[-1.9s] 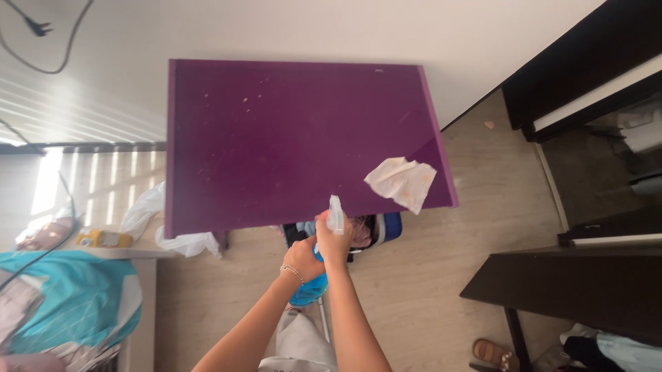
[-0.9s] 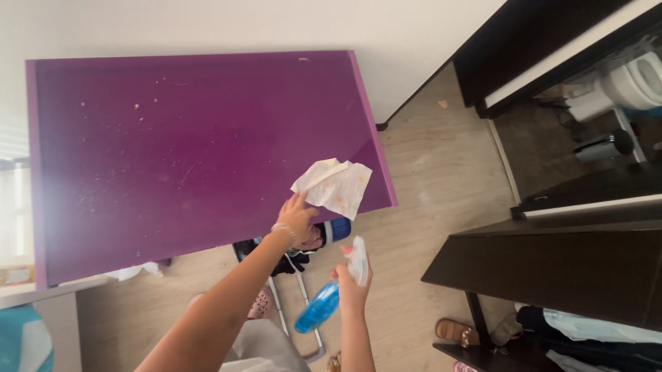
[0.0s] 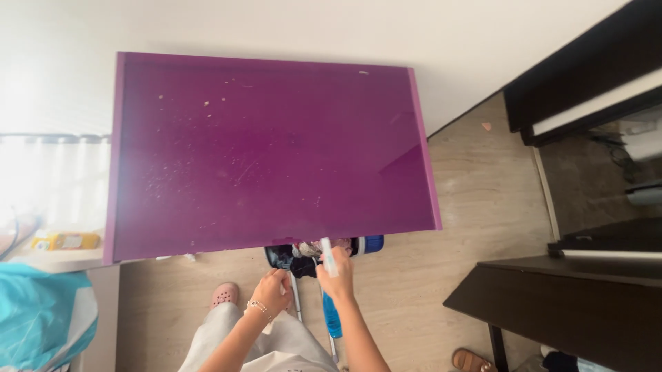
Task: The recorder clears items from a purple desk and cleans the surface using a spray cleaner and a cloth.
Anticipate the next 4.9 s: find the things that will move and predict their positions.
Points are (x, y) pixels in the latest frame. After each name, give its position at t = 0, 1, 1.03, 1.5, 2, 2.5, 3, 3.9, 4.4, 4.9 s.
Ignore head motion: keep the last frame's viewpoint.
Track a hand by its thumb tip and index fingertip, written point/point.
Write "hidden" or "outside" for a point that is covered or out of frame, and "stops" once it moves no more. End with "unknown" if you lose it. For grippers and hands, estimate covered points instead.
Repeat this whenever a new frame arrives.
spray bottle of blue cleaner: (330, 295) (370, 226) (372, 220) (392, 156) (370, 129) (286, 111) (292, 153) (302, 287) (360, 299) (397, 292)
white stained paper wipe: (271, 318) (282, 329) (283, 330) (279, 286) (272, 265) (263, 258) hidden hidden hidden hidden
left hand: (284, 294)/(284, 291) (306, 310)/(302, 303) (308, 310)/(303, 303) (308, 268)/(304, 265) (299, 249)/(295, 247) (289, 239)/(283, 239) (293, 253)/(287, 252) (308, 326)/(301, 325) (304, 335)/(299, 331) (298, 324)/(294, 322)
right hand: (323, 266)/(325, 262) (363, 180)/(365, 170) (363, 174)/(364, 166) (388, 111)/(387, 109) (357, 89)/(364, 89) (261, 80)/(260, 80) (270, 122)/(271, 123) (282, 251)/(283, 248) (367, 257)/(364, 256) (413, 255)/(412, 250)

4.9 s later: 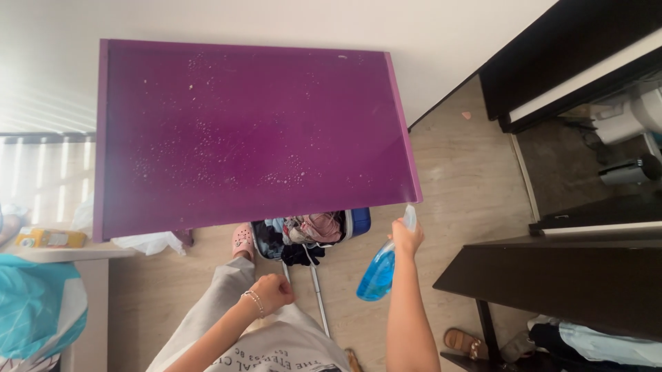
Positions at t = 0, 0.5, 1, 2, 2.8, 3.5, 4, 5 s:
spray bottle of blue cleaner: (385, 262) (395, 226) (376, 201) (281, 102) (180, 82) (174, 152) (209, 238) (343, 282)
white stained paper wipe: hidden (248, 300) (243, 294) (235, 257) (198, 232) (204, 256) hidden hidden
left hand: (290, 299)/(286, 298) (276, 273)/(272, 273) (270, 267)/(265, 268) (254, 228)/(252, 229) (213, 197)/(211, 200) (211, 225)/(209, 228) (237, 265)/(235, 267) (273, 299)/(268, 299)
right hand: (398, 226)/(396, 222) (395, 192)/(393, 184) (371, 166)/(370, 157) (259, 73)/(260, 73) (154, 64)/(155, 69) (146, 141)/(147, 142) (177, 225)/(179, 219) (337, 243)/(338, 239)

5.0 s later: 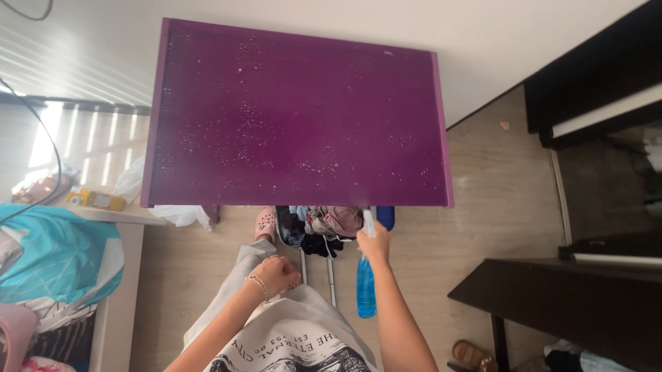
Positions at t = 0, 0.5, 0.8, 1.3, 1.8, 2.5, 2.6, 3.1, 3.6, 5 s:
spray bottle of blue cleaner: (366, 271) (382, 263) (332, 258) (109, 299) outside outside outside outside outside outside
left hand: (297, 278)/(291, 277) (293, 277)/(289, 278) (270, 276)/(266, 277) (88, 346)/(92, 349) outside (1, 350)/outside outside outside outside outside
right hand: (363, 233)/(364, 229) (386, 225)/(387, 220) (319, 235)/(315, 226) (82, 293)/(54, 290) outside outside outside outside outside outside/(6, 241)

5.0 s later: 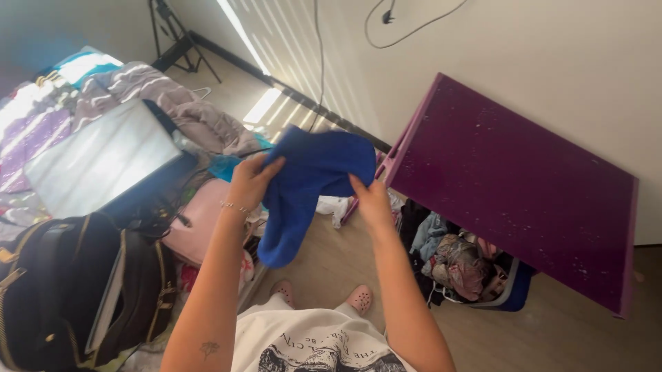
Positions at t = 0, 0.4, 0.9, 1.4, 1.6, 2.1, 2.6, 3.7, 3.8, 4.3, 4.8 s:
white stained paper wipe: hidden hidden (396, 241) (432, 247) (446, 240) (393, 219) (406, 200) hidden hidden hidden hidden
blue microfiber cloth: (305, 181) (527, 159) (464, 257) (501, 242) (514, 243) (564, 282) outside (598, 258) (601, 249) (607, 205) (614, 187)
left hand: (286, 166)/(283, 171) (347, 173)/(340, 169) (447, 245)/(442, 218) (483, 228)/(467, 230) (495, 223)/(479, 227) (434, 197)/(417, 203) (434, 180)/(419, 189) (350, 150)/(350, 166) unknown
right hand: (352, 179)/(353, 171) (529, 184)/(552, 166) (451, 221)/(447, 223) (511, 249)/(508, 258) (499, 268)/(495, 253) (588, 265)/(581, 285) (635, 245)/(630, 259) (593, 242)/(617, 265) (595, 232)/(616, 253) (603, 191)/(625, 204) (593, 169)/(609, 172)

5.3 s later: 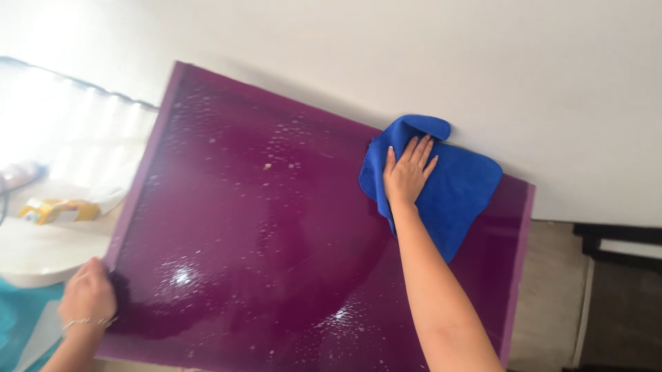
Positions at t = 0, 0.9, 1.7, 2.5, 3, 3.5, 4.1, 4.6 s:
white stained paper wipe: hidden (72, 321) (72, 322) outside outside outside outside (57, 356)
blue microfiber cloth: (429, 184) (293, 133) (214, 126) (173, 240) (138, 317) outside outside outside
left hand: (91, 260)/(109, 279) (105, 255)/(127, 275) (104, 254)/(128, 269) (35, 361)/(83, 340) outside outside outside outside/(33, 308)
right hand: (390, 149)/(417, 139) (239, 106)/(264, 86) (155, 133)/(170, 101) (112, 247)/(115, 216) (85, 329)/(74, 300) outside outside outside

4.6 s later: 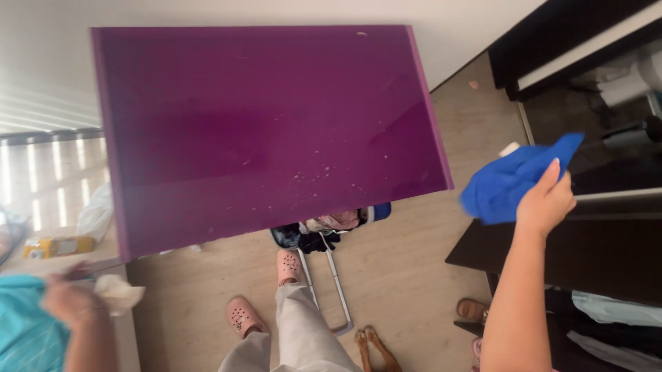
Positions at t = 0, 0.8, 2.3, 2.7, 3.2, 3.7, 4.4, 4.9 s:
white stained paper wipe: (117, 293) (109, 281) (134, 276) (152, 359) outside (126, 293) hidden hidden
blue microfiber cloth: (514, 181) (426, 152) (233, 194) (160, 216) (53, 315) (374, 181) (425, 148) (355, 119)
left hand: (49, 277)/(78, 262) (88, 212)/(94, 225) (84, 246)/(111, 243) (97, 341)/(132, 330) outside (81, 268)/(106, 263) (81, 209)/(90, 228) (90, 217)/(97, 226)
right hand: (557, 164)/(544, 170) (418, 170)/(421, 144) (214, 205)/(229, 183) (143, 227)/(148, 207) (82, 270)/(71, 271) (397, 171)/(384, 180) (406, 145)/(424, 125) (326, 122)/(349, 98)

